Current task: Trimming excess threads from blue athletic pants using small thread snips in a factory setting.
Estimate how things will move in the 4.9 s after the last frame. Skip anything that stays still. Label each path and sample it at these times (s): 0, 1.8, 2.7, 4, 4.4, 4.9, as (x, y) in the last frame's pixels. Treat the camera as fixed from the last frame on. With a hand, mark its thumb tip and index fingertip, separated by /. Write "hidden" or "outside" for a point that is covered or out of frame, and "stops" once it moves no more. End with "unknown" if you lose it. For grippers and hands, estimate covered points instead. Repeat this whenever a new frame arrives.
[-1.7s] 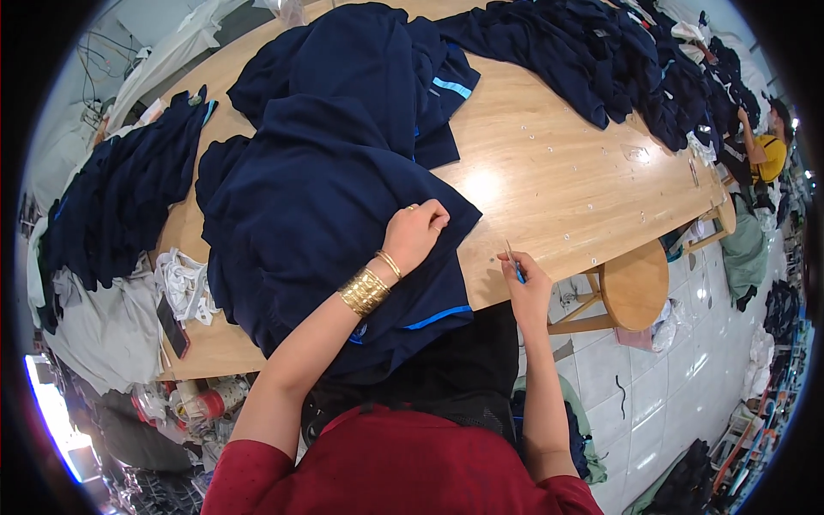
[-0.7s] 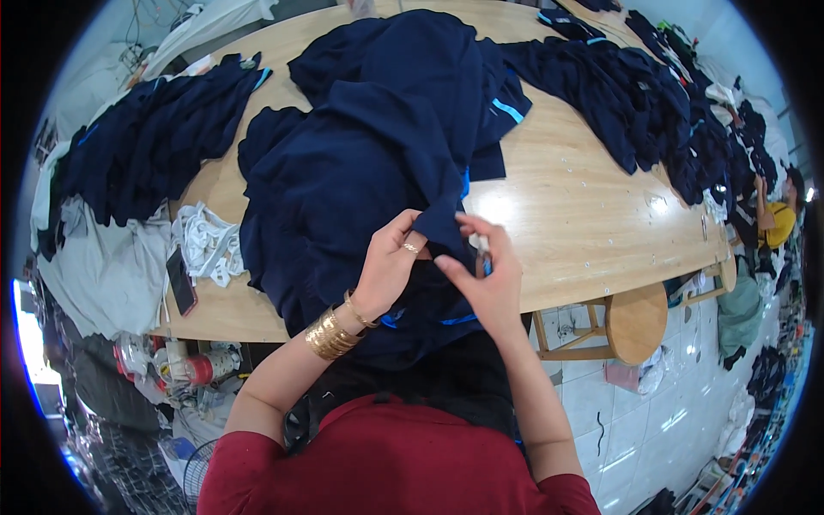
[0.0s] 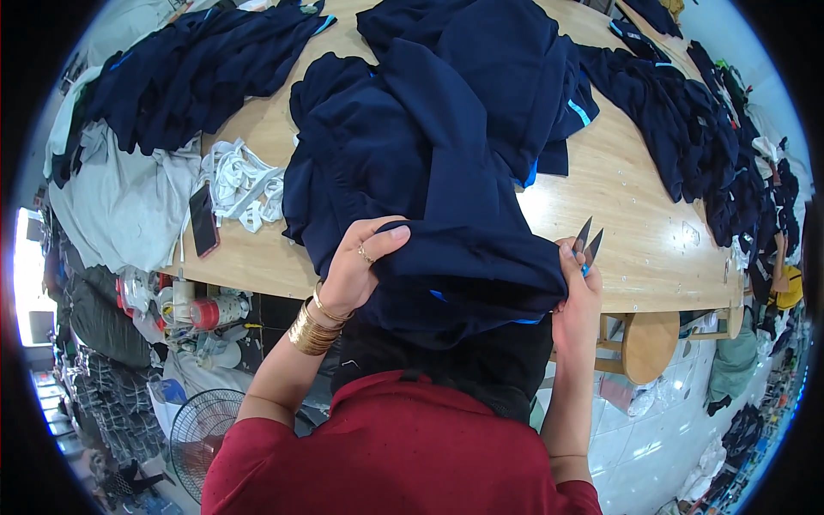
navy athletic pants with blue trim: (418, 225) (438, 213) (433, 209) (451, 203) stops
blue-handled thread snips: (586, 256) (558, 303) (565, 299) (552, 275) (561, 281) (572, 287)
left hand: (407, 234)/(417, 233) (518, 263)/(485, 287) (524, 263)/(491, 284) (532, 250)/(529, 243) (532, 249)/(531, 244) (527, 246)/(537, 234)
right hand: (565, 247)/(559, 240) (531, 310)/(561, 291) (542, 302)/(567, 291) (537, 279)/(553, 275) unknown

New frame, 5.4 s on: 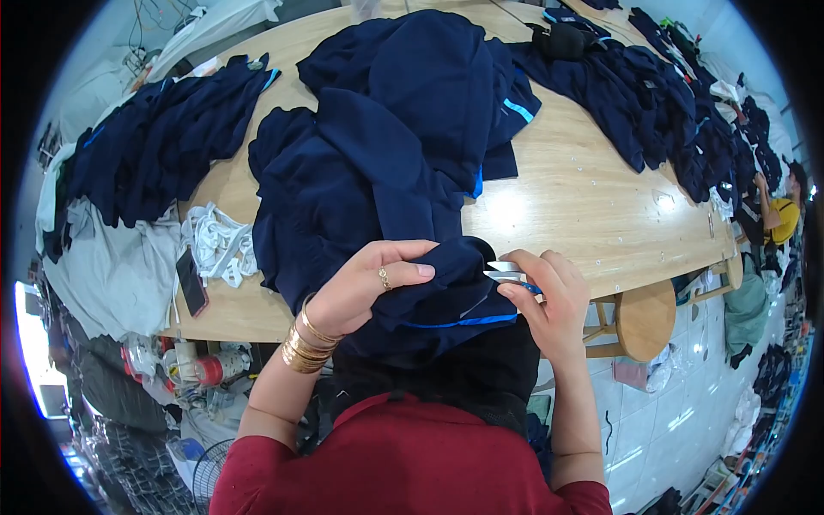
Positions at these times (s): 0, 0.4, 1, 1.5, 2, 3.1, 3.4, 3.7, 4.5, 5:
navy athletic pants with blue trim: (380, 225) (367, 231) (359, 232) (366, 218) (383, 216) (371, 194) (405, 254) (427, 268) (396, 237) (381, 242)
blue-handled thread snips: (518, 278) (495, 280) (494, 284) (521, 269) (501, 289) (502, 262) (519, 241) (619, 161) (549, 254) (513, 302)
left hand: (427, 267)/(447, 251) (418, 268)/(437, 259) (421, 276)/(448, 267) (434, 297)/(429, 292) (424, 317)/(421, 311) (449, 259)/(449, 263) (417, 212)/(423, 218) (424, 228)/(434, 237) (453, 237)/(446, 255) (473, 250)/(481, 242)
right hand: (492, 290)/(512, 260) (479, 291)/(500, 266) (479, 296)/(501, 270) (496, 278)/(514, 252) (478, 304)/(478, 297) (463, 277)/(465, 265) (511, 248)/(513, 232) (581, 167)/(572, 154) (530, 237)/(534, 224) (484, 295)/(501, 288)

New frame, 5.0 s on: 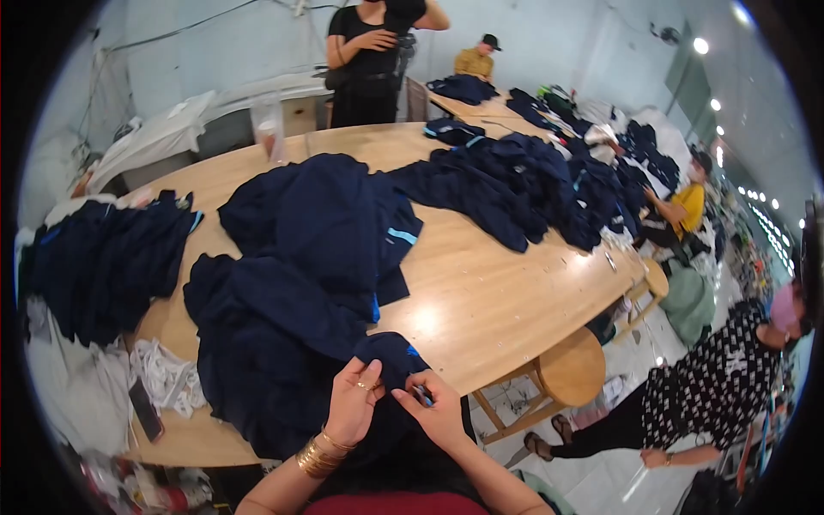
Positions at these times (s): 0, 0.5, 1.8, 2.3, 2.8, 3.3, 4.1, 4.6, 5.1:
blue-handled thread snips: (421, 393) (469, 373) (436, 387) (437, 389) (432, 386) (431, 387) (432, 387) (431, 387) (442, 384)
left hand: (375, 360)/(380, 353) (402, 373)/(397, 342) (408, 381)/(401, 354) (403, 378)/(395, 351) (403, 377)/(398, 352) (402, 380)/(397, 353) (399, 377)/(396, 354) (399, 377)/(395, 355) (385, 378)/(390, 364)
right hand: (395, 394)/(407, 385) (446, 384)/(450, 357) (419, 392)/(435, 377) (423, 393)/(439, 379) (418, 392)/(434, 375) (417, 392)/(432, 377) (417, 393)/(435, 378) (415, 393)/(432, 379) (427, 396)/(441, 372)

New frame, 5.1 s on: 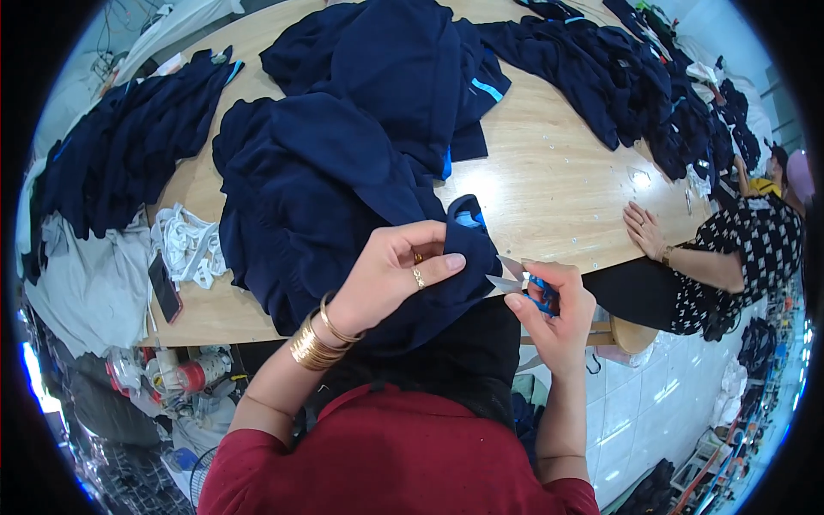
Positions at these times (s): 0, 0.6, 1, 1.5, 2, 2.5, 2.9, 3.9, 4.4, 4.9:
navy athletic pants with blue trim: (345, 225) (329, 220) (328, 217) (347, 245) (352, 259) (342, 260) (343, 256) (327, 221) stops
blue-handled thread snips: (527, 283) (486, 291) (528, 265) (537, 216) (477, 223) (512, 240) (524, 247) (518, 245) (482, 295) (474, 296)
left hand: (462, 261)/(469, 242) (448, 266)/(457, 247) (434, 274)/(445, 258) (255, 186)/(270, 176) (357, 203)/(350, 161) (353, 195)/(352, 218) (329, 202)/(328, 222) (442, 269)/(424, 288) (455, 264)/(430, 289) (451, 272)/(427, 296)
right hand: (505, 293)/(529, 267) (471, 303)/(490, 276) (483, 295)/(488, 247) (501, 236)/(512, 231) (443, 242)/(441, 226) (468, 273)/(481, 261) (482, 276)/(507, 271) (488, 255)/(495, 234) (457, 312)/(483, 283) (456, 308)/(483, 282)

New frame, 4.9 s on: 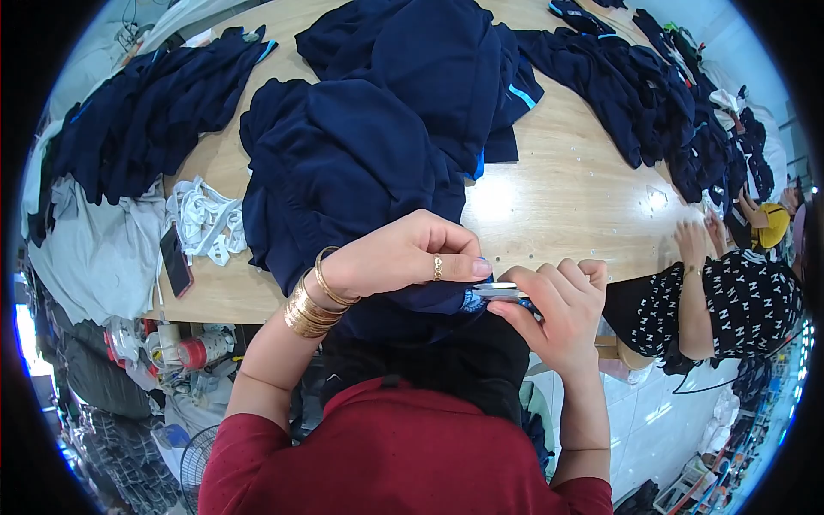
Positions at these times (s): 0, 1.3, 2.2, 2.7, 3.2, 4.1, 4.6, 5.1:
navy athletic pants with blue trim: (371, 209) (381, 229) (350, 179) (404, 223) (397, 223) (400, 212) (392, 229) (403, 261)
blue-handled thread snips: (507, 295) (552, 208) (497, 226) (689, 202) (629, 217) (544, 267) (526, 248) (469, 235)
left hand: (492, 269)/(464, 290) (279, 150)/(307, 134) (428, 219)/(429, 217) (368, 182)/(373, 165) (303, 234)/(306, 225) (332, 125)/(318, 129) (322, 231)/(318, 228) (416, 235)/(418, 222)
right hand: (489, 305)/(517, 282) (522, 216)/(530, 211) (477, 227)/(475, 201) (653, 174)/(659, 176) (613, 211)/(620, 204) (518, 249)/(525, 242) (508, 238)/(507, 229) (438, 243)/(436, 214)

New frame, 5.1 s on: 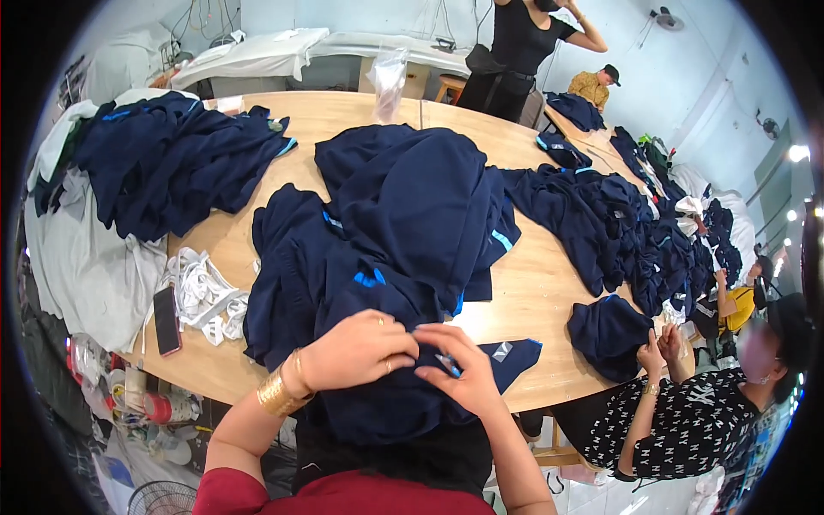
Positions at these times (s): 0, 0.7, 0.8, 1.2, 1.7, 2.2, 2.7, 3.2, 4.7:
navy athletic pants with blue trim: (393, 380) (402, 360) (382, 340) (389, 350) (393, 356) (387, 365) (374, 354) (385, 355) (387, 339)
blue-handled thread snips: (447, 364) (465, 381) (455, 384) (489, 384) (504, 364) (467, 385) (500, 382) (546, 395) (434, 406)
left hand: (406, 362)/(409, 352) (381, 385)/(385, 352) (405, 396)/(412, 364) (405, 400)/(401, 387) (371, 387)/(374, 375) (394, 393)/(429, 393) (413, 374)/(441, 400) (409, 390)/(434, 393) (406, 390)/(419, 395)
right hand: (421, 369)/(423, 346) (437, 387)/(446, 374) (426, 393)/(435, 379) (461, 393)/(470, 379) (491, 358)/(499, 351) (448, 366)/(449, 365) (472, 383)/(474, 376) (518, 388)/(521, 381) (425, 398)/(427, 389)

